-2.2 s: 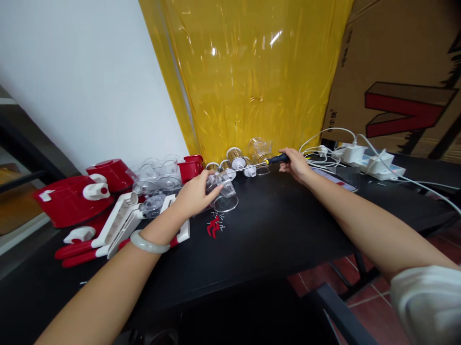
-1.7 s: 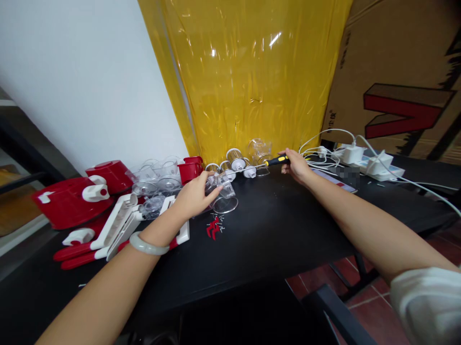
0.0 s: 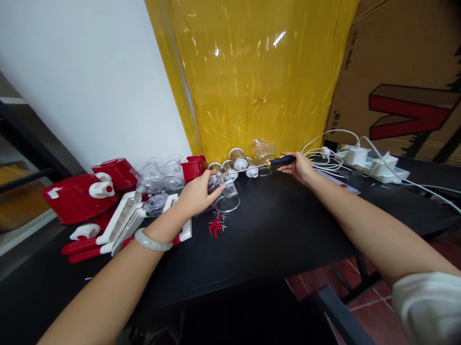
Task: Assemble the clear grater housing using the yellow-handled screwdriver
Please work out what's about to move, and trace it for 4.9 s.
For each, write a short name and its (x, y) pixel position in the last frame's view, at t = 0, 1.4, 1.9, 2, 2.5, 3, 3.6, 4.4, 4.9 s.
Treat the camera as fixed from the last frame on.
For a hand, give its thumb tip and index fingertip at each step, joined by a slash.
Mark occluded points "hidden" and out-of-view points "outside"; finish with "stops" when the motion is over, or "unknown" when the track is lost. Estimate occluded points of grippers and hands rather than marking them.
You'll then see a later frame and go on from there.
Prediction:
left hand: (224, 185)/(217, 173) (220, 201)/(215, 172) stops

